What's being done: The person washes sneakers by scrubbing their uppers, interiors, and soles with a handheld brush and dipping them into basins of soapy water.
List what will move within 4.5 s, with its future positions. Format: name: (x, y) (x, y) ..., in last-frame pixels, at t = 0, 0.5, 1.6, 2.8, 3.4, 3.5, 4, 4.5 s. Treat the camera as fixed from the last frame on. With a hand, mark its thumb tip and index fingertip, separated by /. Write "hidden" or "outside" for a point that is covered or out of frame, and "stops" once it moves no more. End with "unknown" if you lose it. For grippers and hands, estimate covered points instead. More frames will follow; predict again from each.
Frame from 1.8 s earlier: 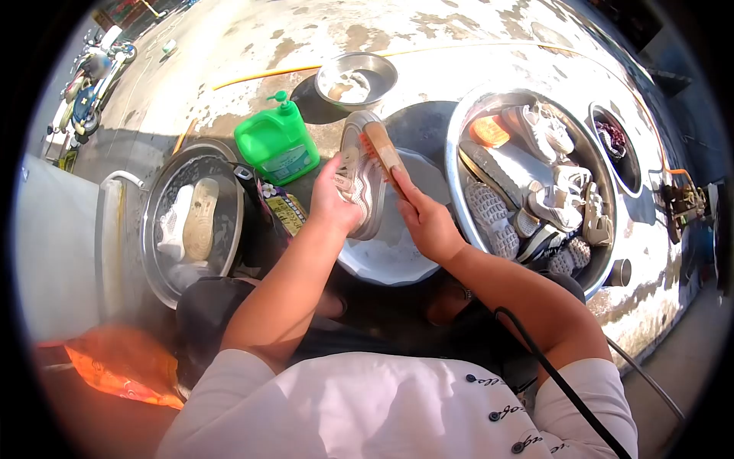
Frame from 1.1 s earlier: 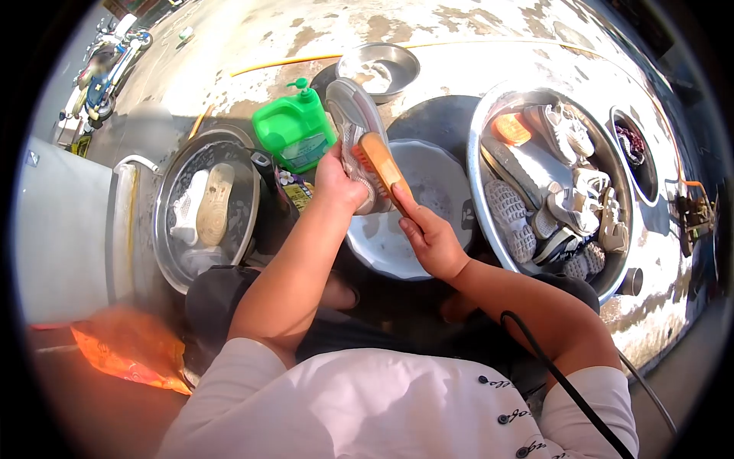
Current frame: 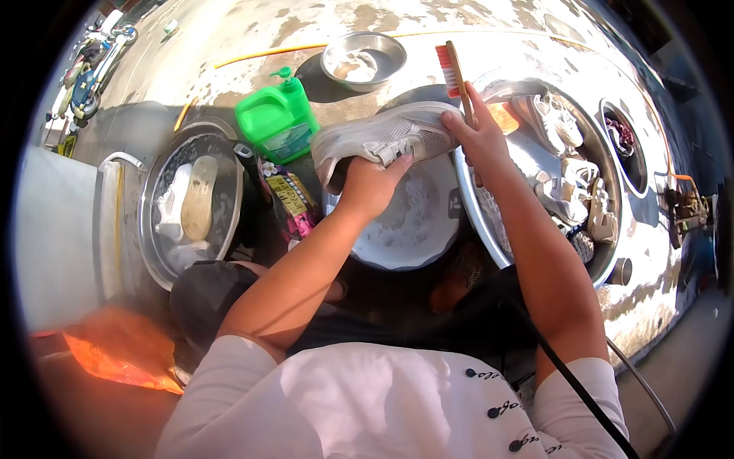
wooden scrub brush with red and white bristles: (455, 76) (445, 75) (428, 78) (462, 97) (409, 128) (416, 107) (397, 151) (387, 139)
grey-white mesh sneaker: (384, 138) (376, 141) (392, 164) (387, 124) (355, 118) (340, 123) (342, 115) (353, 121)
left hand: (409, 155)/(407, 141) (359, 128)/(373, 123) (392, 195)/(387, 190) (352, 110)/(309, 83) (320, 111)/(359, 103) (310, 109)/(351, 102) (309, 103)/(354, 96) (326, 110)/(360, 104)
right hand: (447, 109)/(470, 85) (453, 118)/(461, 92) (424, 122)/(445, 83) (446, 122)/(457, 96) (403, 155)/(409, 137) (424, 131)/(422, 118) (434, 172)/(412, 147) (401, 153)/(393, 133)

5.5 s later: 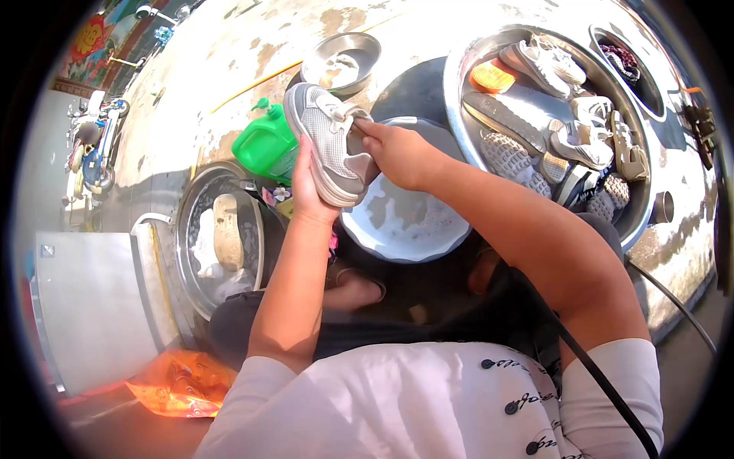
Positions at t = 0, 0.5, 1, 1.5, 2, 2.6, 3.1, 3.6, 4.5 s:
wooden scrub brush with red and white bristles: (359, 132) (355, 149) (358, 130) (345, 162) (350, 188) (359, 163) (378, 133) (397, 89) (424, 63)
grey-white mesh sneaker: (328, 142) (326, 144) (328, 137) (300, 135) (320, 140) (321, 144) (326, 147) (361, 158) (351, 164)
left hand: (301, 138)/(329, 123) (296, 137)/(330, 122) (296, 133)/(333, 118) (264, 134)/(304, 117) (294, 133)/(323, 123) (294, 135)/(322, 123) (298, 135)/(329, 120) (333, 146)/(368, 138) (323, 147)/(369, 135)
right hand: (367, 139)/(362, 123) (369, 163)/(361, 142) (366, 140)/(360, 119) (379, 182)/(362, 164) (386, 196)/(363, 189) (390, 179)/(372, 172) (425, 135)/(408, 123) (425, 115)/(411, 103) (446, 80)/(438, 64)

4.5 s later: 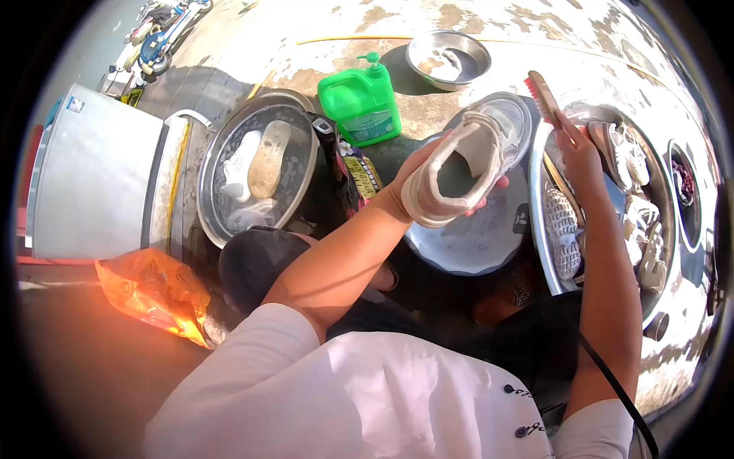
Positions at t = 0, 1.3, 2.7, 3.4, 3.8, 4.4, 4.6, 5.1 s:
wooden scrub brush with red and white bristles: (548, 106) (632, 124) (594, 204) (617, 152) (600, 144) (614, 123) (598, 105) (592, 168)
white leather sneaker with tan sole: (633, 157) (633, 157) (633, 157) (633, 157) (633, 157) (635, 151) (634, 151) (613, 178)
white sneaker with striped heel: (610, 155) (610, 155) (610, 155) (630, 152) (625, 160) (626, 183) stops
left hand: (449, 129)/(496, 143) (290, 115)/(298, 117) (470, 238)/(472, 229) (472, 241)/(474, 233) (495, 234)/(496, 226) (482, 239)/(485, 231) (489, 236)/(492, 228) (493, 236)/(495, 228)
right hand: (560, 131)/(558, 113) (630, 101)/(631, 81) (598, 227)/(605, 227) (624, 175)/(625, 177) (601, 165)/(601, 158) (618, 140)/(620, 131) (608, 128)/(617, 111) (592, 182)/(599, 183)

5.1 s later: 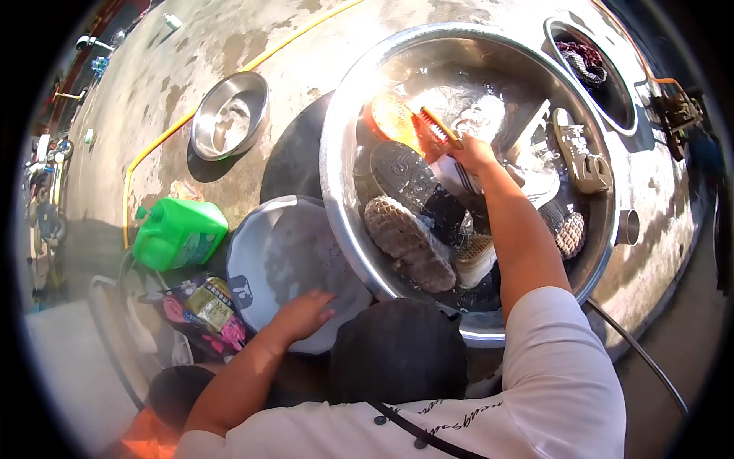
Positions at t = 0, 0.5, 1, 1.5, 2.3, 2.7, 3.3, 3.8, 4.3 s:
wooden scrub brush with red and white bristles: (440, 129) (554, 180) (349, 243) (503, 242) (550, 242) (525, 233) (438, 260) (500, 242) (476, 260)
white leather sneaker with tan sole: (479, 119) (499, 144) (297, 270) (298, 282) (310, 283) (327, 300) stops
white leather sneaker with tan sole: (474, 258) (474, 258) (474, 258) (473, 243) (496, 230) (467, 200) (379, 195) (262, 277) (284, 277)
left hand: (330, 315)/(333, 298) (320, 311)/(322, 296) (232, 251)/(265, 228) (263, 254)/(272, 254) (297, 269)/(279, 246) (312, 258)/(294, 225) (396, 241)/(379, 201) (261, 275)/(247, 254) (303, 283)/(265, 274)
right hand: (448, 148)/(461, 139) (553, 171)/(535, 150) (353, 261)/(342, 251) (489, 241)/(494, 235) (520, 252)/(523, 239) (479, 245)/(487, 231) (406, 271)/(402, 254) (474, 245)/(481, 241) (462, 272)/(467, 259)

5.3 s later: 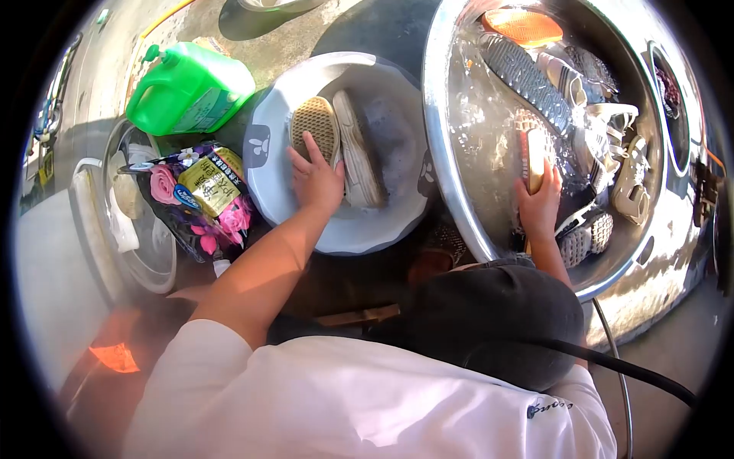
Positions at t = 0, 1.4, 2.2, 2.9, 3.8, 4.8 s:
wooden scrub brush with red and white bristles: (533, 161) (522, 258) (524, 256) (522, 255) (525, 253) (560, 198)
white leather sneaker with tan sole: (358, 149) (386, 146) (380, 154) (355, 147) stops
white leather sneaker with tan sole: (315, 138) (329, 136) (322, 128) (330, 116) (317, 154) (304, 177)
left hand: (339, 163)/(303, 133) (392, 185)/(385, 140) (362, 188)/(361, 137) (331, 149)/(320, 112) (313, 133)/(307, 127) (295, 152)/(310, 157)
right hand: (519, 180)/(545, 156) (516, 265)/(533, 250) (519, 264)/(534, 250) (517, 266)/(533, 252) (515, 263)/(530, 245) (543, 217)/(568, 190)

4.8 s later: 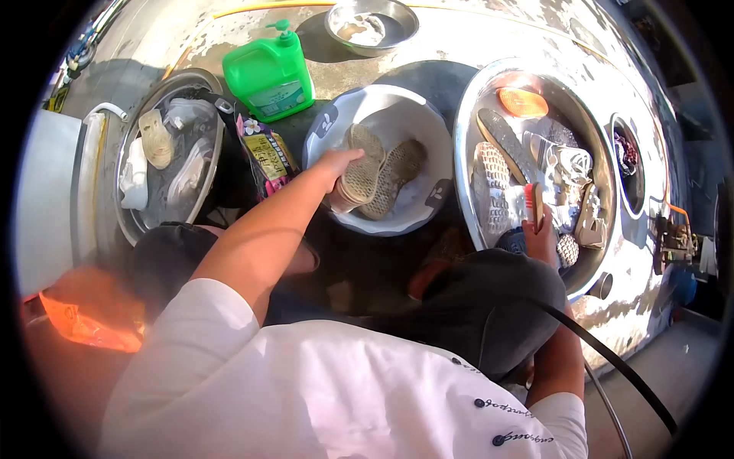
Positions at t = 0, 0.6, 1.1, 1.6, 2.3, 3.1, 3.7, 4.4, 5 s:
wooden scrub brush with red and white bristles: (534, 207) (391, 98) (359, 151) (359, 151) (355, 160) (356, 137) (368, 149) (384, 172) (370, 180)
white leather sneaker with tan sole: (358, 170) (365, 178) (346, 146) (342, 172) (352, 166) (354, 173) stops
left hand: (362, 147)/(365, 158) (350, 138)/(376, 148) (327, 120)/(349, 124) (337, 144)/(357, 149) (332, 164)/(345, 166) (331, 168)/(339, 171) (334, 166)/(343, 168) stops
right hand: (524, 220)/(540, 202) (398, 121)/(401, 98) (375, 169)/(375, 143) (376, 158)/(371, 142) (374, 158)/(359, 147) (356, 139)/(354, 135) (373, 151)/(371, 147) (373, 162)/(378, 174) (380, 187)/(374, 169)

